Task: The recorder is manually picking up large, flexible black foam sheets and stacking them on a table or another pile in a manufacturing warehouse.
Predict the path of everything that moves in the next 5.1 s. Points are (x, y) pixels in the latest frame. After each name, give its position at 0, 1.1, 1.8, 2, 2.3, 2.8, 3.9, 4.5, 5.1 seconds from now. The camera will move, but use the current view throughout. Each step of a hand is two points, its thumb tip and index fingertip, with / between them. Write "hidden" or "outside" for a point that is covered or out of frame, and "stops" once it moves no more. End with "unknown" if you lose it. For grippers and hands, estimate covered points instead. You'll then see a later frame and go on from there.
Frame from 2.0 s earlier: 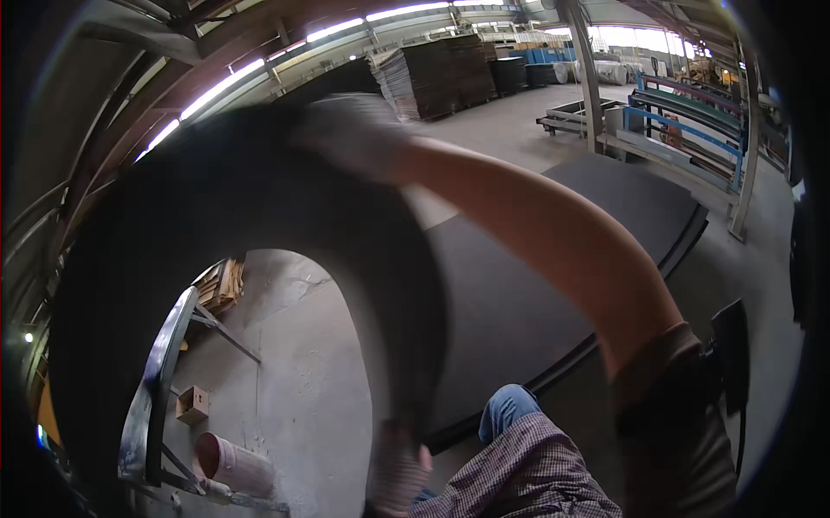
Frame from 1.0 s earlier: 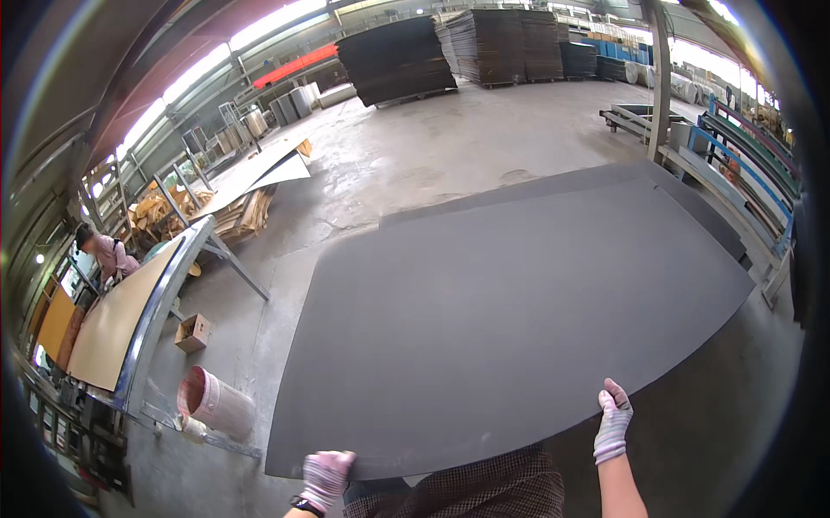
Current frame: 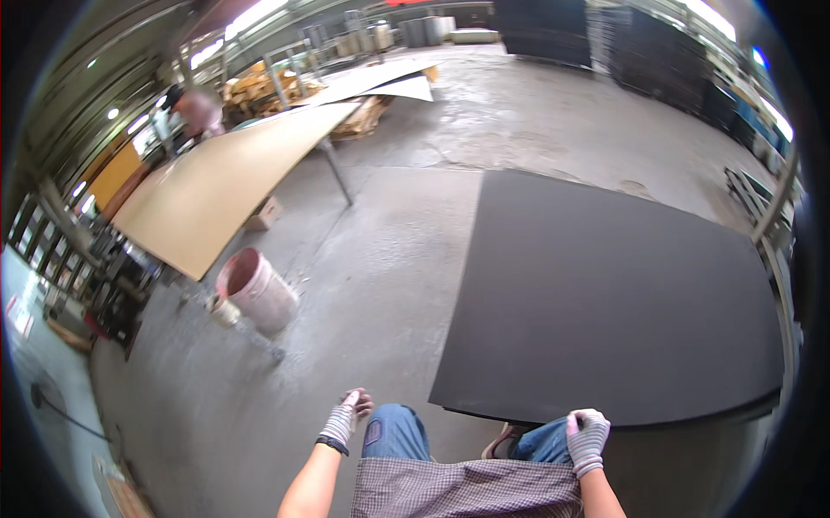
large black foam sheet with tan backing: (220, 181) (243, 313) (129, 167) (525, 58) (618, 257) (561, 331) (614, 295) stops
large black foam sheet with tan backing: hidden hidden hidden hidden (124, 212) (124, 212) (124, 212) (243, 246) (260, 292)
left hand: (360, 391)/(366, 393) (304, 480)/(305, 475) (506, 457)/(542, 412) (528, 451)/(564, 403) (492, 475)/(510, 465) (461, 472)/(469, 470) (374, 382)/(382, 377) (294, 391)/(291, 390) (200, 384)/(209, 380)
right hand: (572, 416)/(575, 418) (577, 405)/(579, 409) (133, 154)/(132, 136) unknown

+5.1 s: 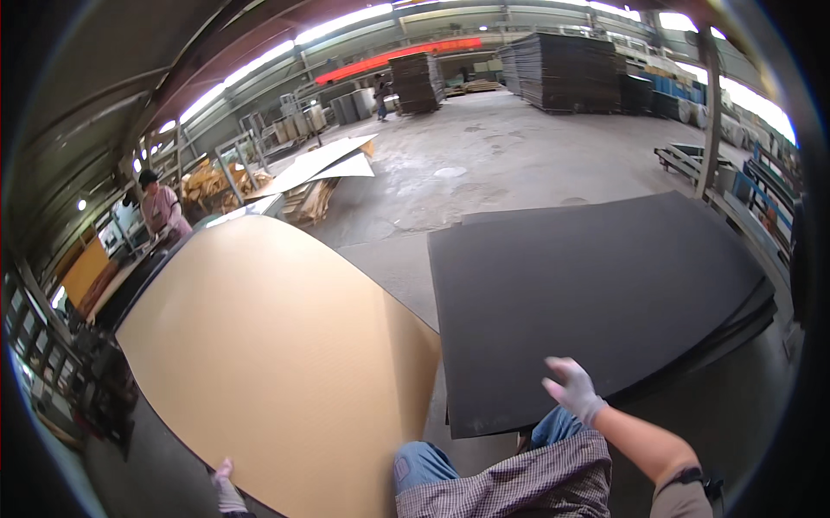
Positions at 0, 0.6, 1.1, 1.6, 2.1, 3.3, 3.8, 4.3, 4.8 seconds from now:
large black foam sheet with tan backing: (279, 356) (431, 114) (594, 320) (551, 337) (581, 305) (581, 288) stops
large black foam sheet with tan backing: hidden hidden (221, 271) (221, 271) (221, 271) (275, 299) (281, 357) (306, 244) (574, 161)
left hand: (226, 456)/(232, 454) (536, 425)/(548, 389) (476, 457)/(483, 452) (371, 480)/(377, 472) (467, 404)/(469, 399) (287, 392)/(284, 393) (300, 503)/(311, 504) (370, 412)/(363, 382) (557, 400)/(569, 386)
right hand: (546, 384)/(547, 366) (508, 91)/(501, 106) (632, 409)/(635, 404) (643, 391)/(648, 381) (616, 382)/(624, 376) (558, 395)/(559, 394) (531, 386)/(529, 375) (155, 337)/(125, 315) (713, 225)/(710, 218)

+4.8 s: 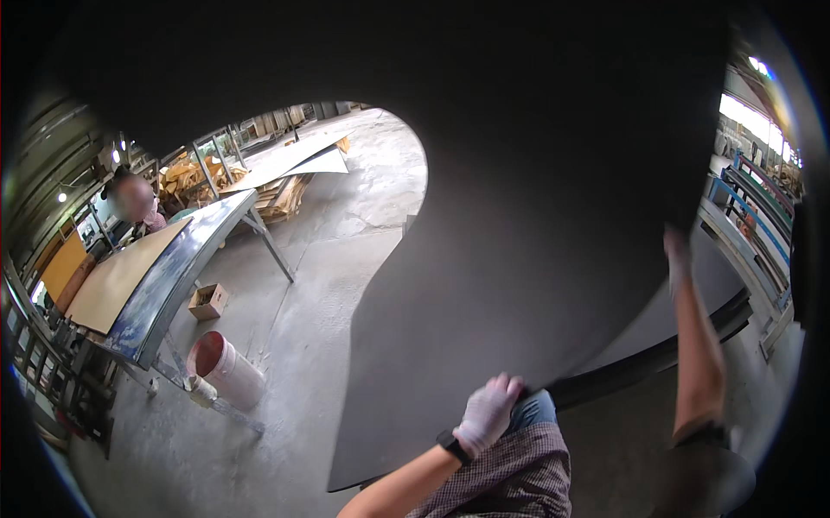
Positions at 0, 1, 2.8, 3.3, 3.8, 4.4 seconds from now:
large black foam sheet with tan backing: (519, 168) (548, 287) (525, 301) (525, 301) (525, 301) hidden
large black foam sheet with tan backing: (119, 278) (119, 278) (227, 355) (99, 261) (548, 244) (512, 318)
left hand: (507, 396)/(519, 383) (334, 413)/(335, 412) (217, 476)/(223, 476) (444, 380)/(439, 330) (489, 437)/(499, 427) (389, 438)/(394, 432)
right hand: (669, 230)/(667, 222) (608, 397)/(611, 389) (426, 377)/(415, 366) (167, 135)/(150, 109) (647, 334)/(657, 323) (606, 394)/(597, 398)

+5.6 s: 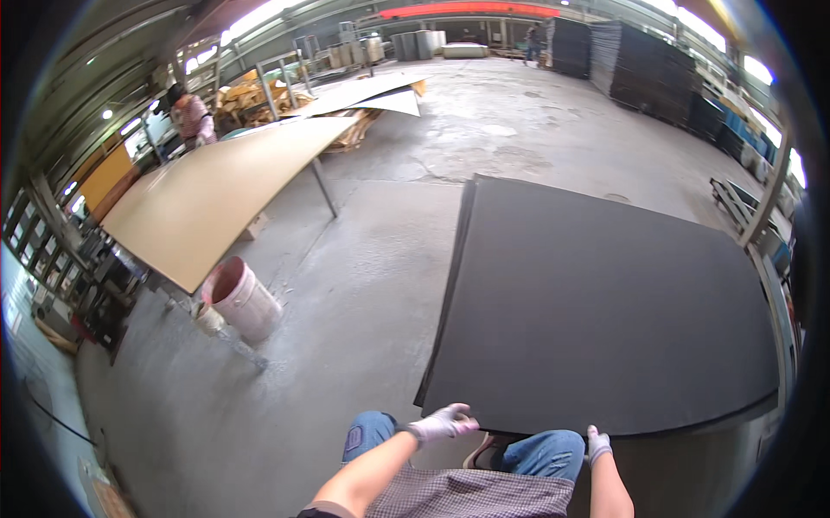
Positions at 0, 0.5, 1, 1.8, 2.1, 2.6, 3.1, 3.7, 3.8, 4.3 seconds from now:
large black foam sheet with tan backing: (214, 194) (249, 226) (254, 299) (487, 44) (622, 286) (561, 336) (597, 317) (595, 307) stops
large black foam sheet with tan backing: hidden hidden hidden hidden (125, 206) (125, 206) (125, 206) (125, 206) (125, 206) (236, 243)
left hand: (466, 424)/(468, 417) (240, 323)/(240, 325) (233, 429)/(243, 429) (483, 424)/(507, 375) (473, 460)/(488, 454) (421, 445)/(433, 442) (411, 384)/(419, 379) (259, 360)/(288, 354) (202, 340)/(234, 327) (284, 402)/(281, 401)
right hand: (592, 425)/(597, 434) (599, 510)/(594, 513) (577, 408)/(576, 408) outside (674, 402)/(677, 396) (590, 461)/(602, 452) (630, 413)/(634, 410) (542, 428)/(548, 426) (546, 426)/(550, 426) (538, 417)/(542, 421)

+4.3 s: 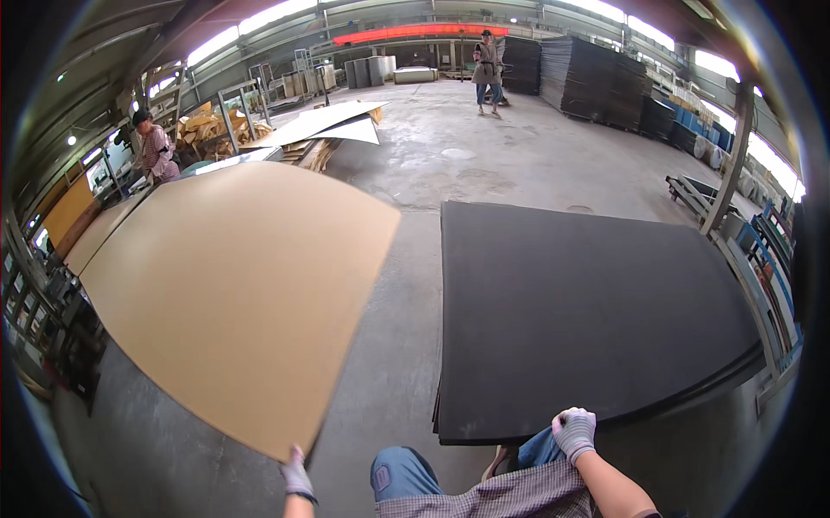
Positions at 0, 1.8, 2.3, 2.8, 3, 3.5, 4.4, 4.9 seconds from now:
large black foam sheet with tan backing: (246, 285) (586, 337) (574, 351) (534, 327) (545, 313) (598, 306) stops
large black foam sheet with tan backing: (101, 231) (101, 231) (101, 231) (101, 231) (101, 231) (101, 231) (265, 355) (598, 364)
left hand: (297, 446)/(292, 444) (452, 445)/(455, 445) (359, 487)/(368, 477) (445, 415)/(450, 410) (491, 403)/(492, 400) (272, 395)/(293, 391) (243, 500)/(250, 500) (407, 422)/(401, 397)
right hand: (556, 420)/(560, 422) (601, 432)/(605, 428) (626, 432)/(630, 422) (640, 393)/(636, 391) (601, 408)/(600, 403) (591, 455)/(600, 438) (576, 451)/(585, 433) (282, 455)/(187, 377)

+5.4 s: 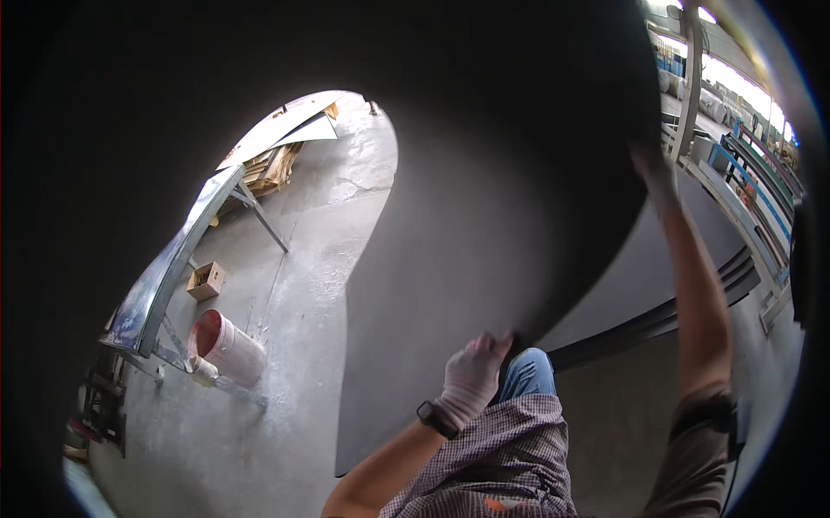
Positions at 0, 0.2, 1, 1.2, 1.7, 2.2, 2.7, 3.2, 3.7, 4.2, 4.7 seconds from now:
large black foam sheet with tan backing: (467, 129) (526, 237) (459, 285) (496, 250) (509, 249) (501, 250) (501, 250) (501, 250) (501, 250) hidden hidden
large black foam sheet with tan backing: (136, 257) (136, 257) (136, 257) (136, 257) (136, 257) (195, 259) (208, 347) (162, 283) (339, 45) (563, 250) (517, 274)
left hand: (478, 366)/(490, 332) (461, 410)/(475, 394) (345, 424)/(351, 408) (379, 365)/(387, 355) (462, 383)/(463, 364) (221, 353)/(228, 354) (318, 486)/(316, 482) (260, 374)/(250, 362) (451, 351)/(452, 298) (429, 403)/(452, 389) (342, 417)/(346, 402)
right hand: (613, 155)/(610, 147) (616, 327)/(613, 325) (610, 347)/(611, 338) (597, 328)/(602, 321) (568, 340)/(578, 322) (591, 386)/(597, 378) (520, 375)/(515, 362) (309, 360)/(277, 324) outside (589, 379)/(591, 374) (582, 366)/(588, 355)

